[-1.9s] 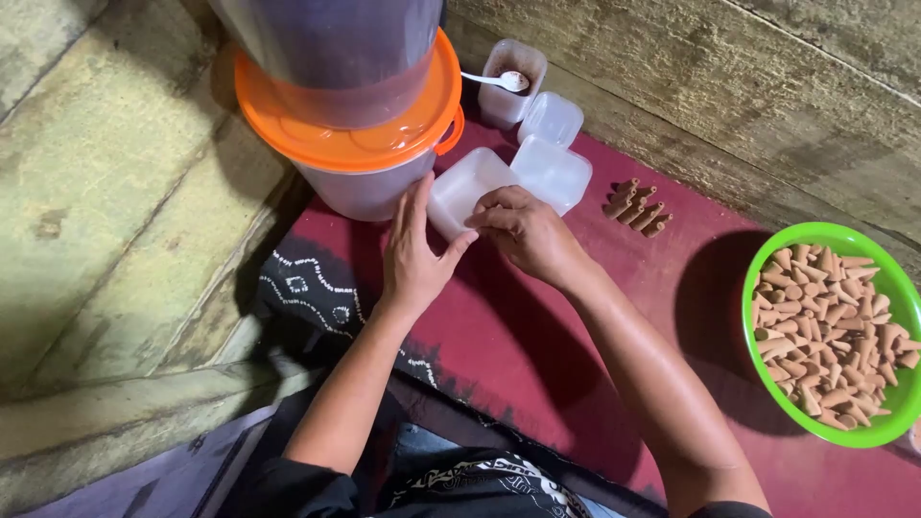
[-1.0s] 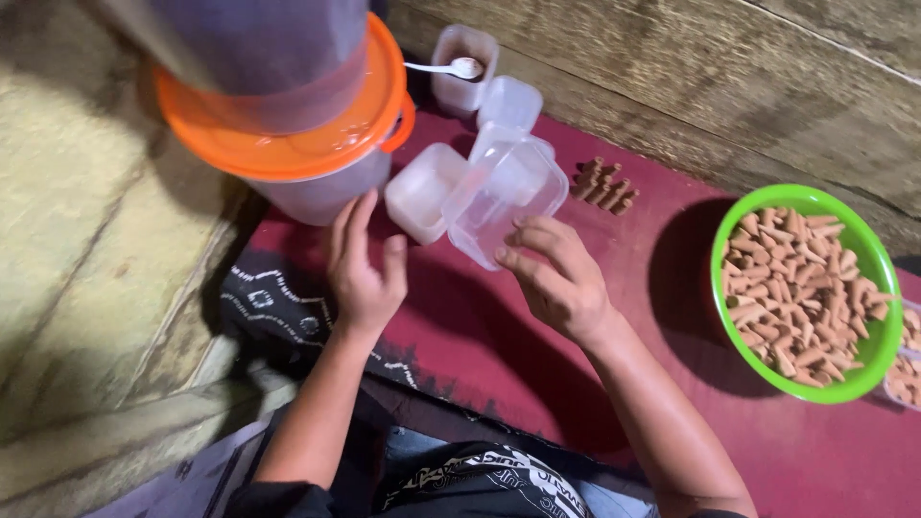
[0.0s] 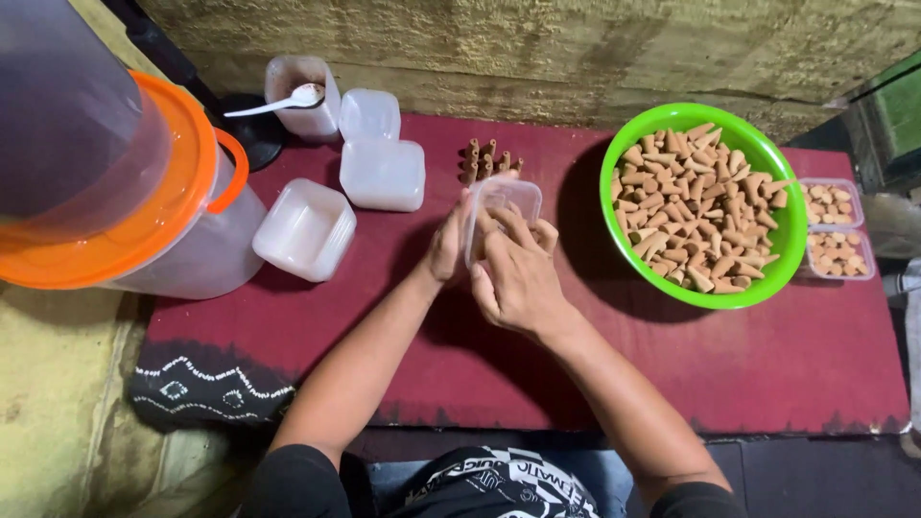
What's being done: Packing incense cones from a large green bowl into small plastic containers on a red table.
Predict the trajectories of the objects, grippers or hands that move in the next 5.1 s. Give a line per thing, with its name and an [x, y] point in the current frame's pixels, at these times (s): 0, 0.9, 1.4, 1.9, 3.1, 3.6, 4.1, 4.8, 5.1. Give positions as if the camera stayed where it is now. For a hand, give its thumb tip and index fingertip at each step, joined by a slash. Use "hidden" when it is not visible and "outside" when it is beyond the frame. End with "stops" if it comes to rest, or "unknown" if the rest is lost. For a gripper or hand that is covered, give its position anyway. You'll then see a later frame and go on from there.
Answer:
clear rectangular plastic container: [502, 219] [510, 237] [509, 243] [517, 244] [514, 240] [512, 244] [506, 239] [496, 229] [501, 244]
left hand: [467, 179]/[515, 178] [492, 212]/[515, 209] [499, 202]/[520, 196] [500, 209]/[531, 201] [488, 200]/[531, 190] [482, 206]/[527, 190] [466, 201]/[511, 184] [457, 191]/[501, 177] [492, 213]/[513, 209]
right hand: [477, 265]/[485, 262] [526, 252]/[523, 244] [520, 272]/[523, 256] [509, 299]/[493, 274] [506, 272]/[497, 226] [499, 272]/[496, 246] [487, 277]/[480, 229] [510, 277]/[496, 242] [531, 259]/[521, 242]

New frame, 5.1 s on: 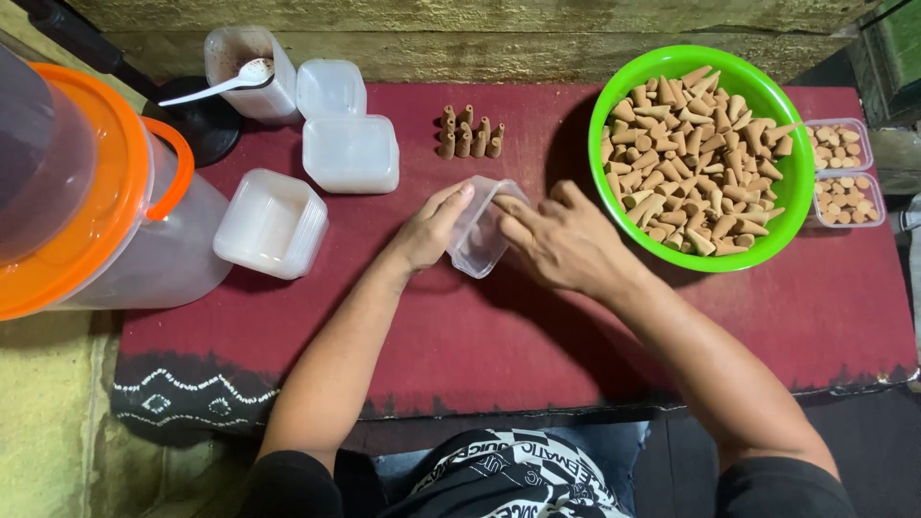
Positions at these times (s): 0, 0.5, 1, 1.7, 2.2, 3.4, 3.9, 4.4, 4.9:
left hand: [473, 193]/[497, 185] [471, 191]/[513, 178] [436, 178]/[485, 156] [442, 185]/[491, 158] [438, 179]/[489, 157] [450, 179]/[496, 161] [434, 192]/[472, 144] [450, 216]/[489, 165] [441, 199]/[481, 151]
right hand: [519, 239]/[508, 222] [492, 292]/[475, 271] [476, 304]/[445, 239] [487, 316]/[461, 254] [518, 285]/[491, 247] [527, 271]/[513, 257] [516, 243]/[506, 230] [495, 244]/[493, 253] [610, 192]/[591, 194]

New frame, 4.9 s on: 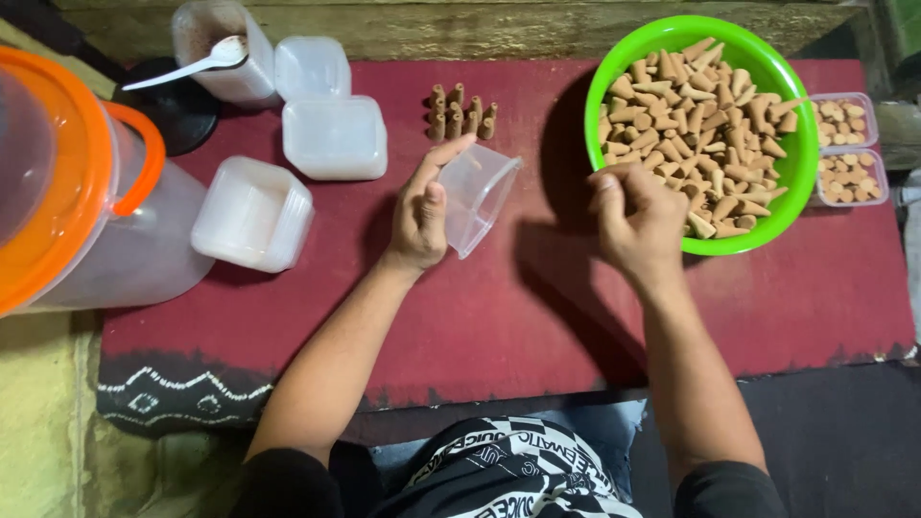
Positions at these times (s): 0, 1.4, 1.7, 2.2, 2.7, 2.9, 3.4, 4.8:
clear rectangular plastic container: [476, 197] [470, 195] [467, 192] [463, 183] stops
left hand: [429, 186]/[471, 133] [436, 178]/[459, 137] [430, 173]/[459, 134] [418, 168]/[451, 121] [423, 169]/[453, 123] [423, 169]/[452, 124] [417, 165]/[450, 123] [408, 160]/[455, 121]
right hand: [607, 175]/[588, 178] [643, 77]/[657, 100] [654, 37]/[658, 52] [516, 208]/[505, 197] [498, 207]/[491, 193] [499, 204]/[494, 193] [495, 207]/[490, 201] [588, 160]/[573, 152]

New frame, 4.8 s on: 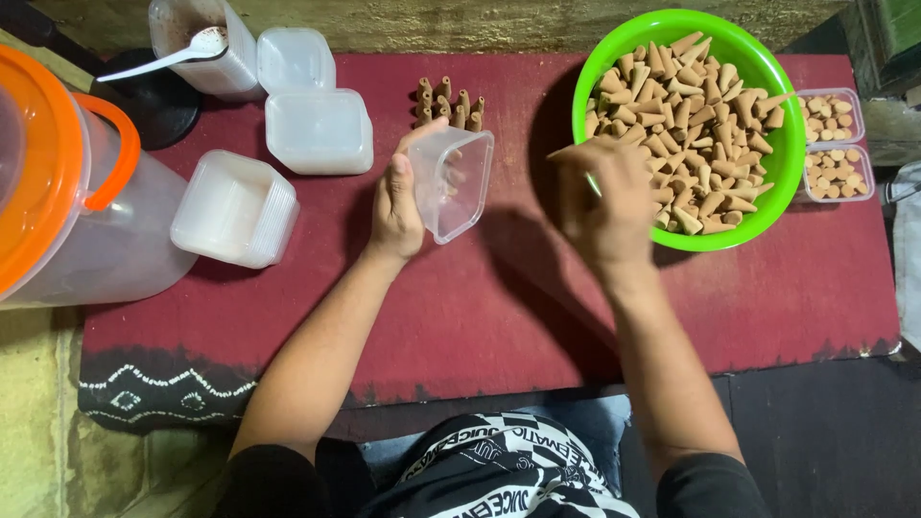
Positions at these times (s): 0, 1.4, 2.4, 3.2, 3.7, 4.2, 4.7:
clear rectangular plastic container: [450, 181] [453, 193] [459, 202] [465, 205] [463, 200] [475, 204] [474, 224]
left hand: [393, 158]/[440, 120] [411, 155]/[466, 158] [419, 156]/[469, 151] [430, 160]/[472, 148] [425, 158]/[472, 144] [461, 179]/[472, 154] [369, 155]/[402, 145]
right hand: [573, 159]/[559, 152] [480, 218]/[474, 184] [477, 242]/[470, 219] [453, 271]/[454, 252] [474, 245]/[463, 235] [506, 237]/[500, 233] [481, 258]/[478, 204]

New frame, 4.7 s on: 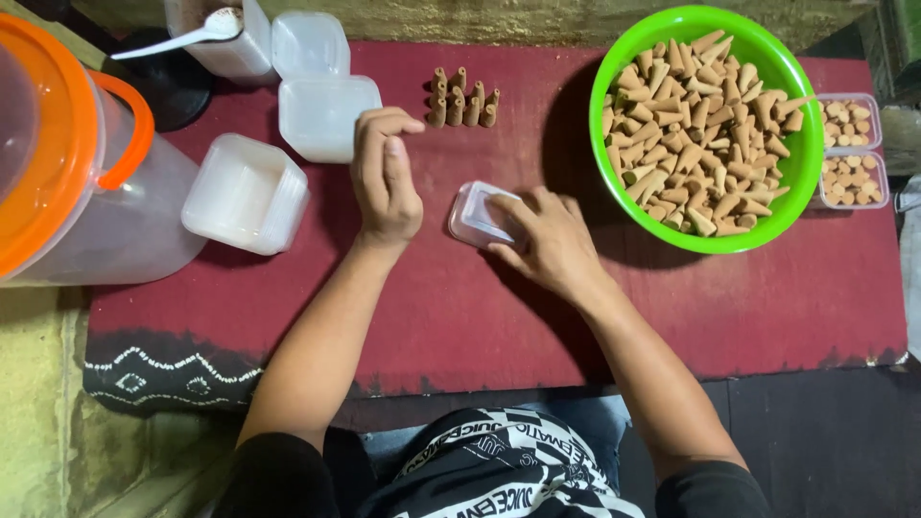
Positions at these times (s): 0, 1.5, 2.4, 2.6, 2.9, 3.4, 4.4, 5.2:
clear rectangular plastic container: [485, 216] [538, 220] [517, 190] [519, 190] [513, 193] [510, 200] [514, 199] [521, 190]
left hand: [384, 141]/[418, 132] [519, 235]/[523, 174] [493, 198]/[501, 160] [496, 197]/[503, 161] [503, 202]/[496, 155] [503, 209]/[496, 157] [489, 227]/[493, 158] [508, 245]/[497, 165]
right hand: [490, 251]/[490, 196] [573, 175]/[523, 188] [550, 212]/[574, 150] [532, 218]/[558, 155] [522, 229]/[575, 161] [519, 230]/[569, 165] [520, 224]/[559, 155] [543, 222]/[565, 156]

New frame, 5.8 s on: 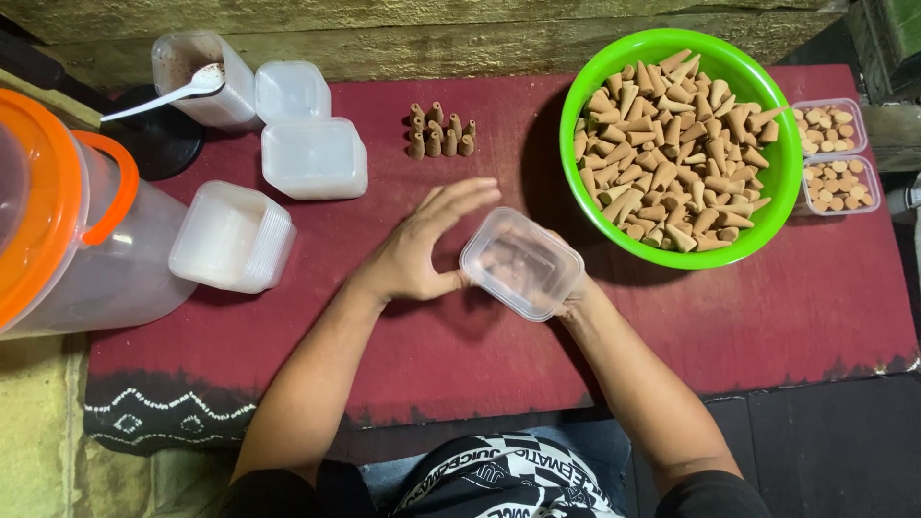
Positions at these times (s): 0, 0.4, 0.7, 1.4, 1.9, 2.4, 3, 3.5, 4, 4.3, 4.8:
clear rectangular plastic container: [521, 263] [484, 215] [475, 219] [463, 234] [469, 245] stops
tan incense cone: hidden hidden hidden hidden hidden hidden hidden hidden [623, 73] [514, 132] [443, 237]
tan incense cone: hidden hidden hidden hidden hidden hidden hidden hidden hidden [643, 79] [508, 226]
left hand: [481, 280]/[499, 193] [446, 254]/[451, 185] [442, 244]/[448, 190] [434, 285]/[437, 202] [438, 275]/[417, 220] [474, 304]/[484, 205] [501, 204]/[510, 150] [630, 88]/[629, 78] [623, 78]/[634, 59] [516, 131]/[514, 132] [444, 240]/[443, 232]
right hand: [531, 235]/[486, 227] [534, 214]/[525, 179] [525, 224]/[516, 184] [506, 232]/[500, 188] [550, 320]/[567, 323] [617, 260]/[616, 253] [754, 136]/[755, 127] [641, 101]/[645, 92] [649, 105]/[653, 99] [653, 78]/[651, 73] [509, 227]/[503, 213]

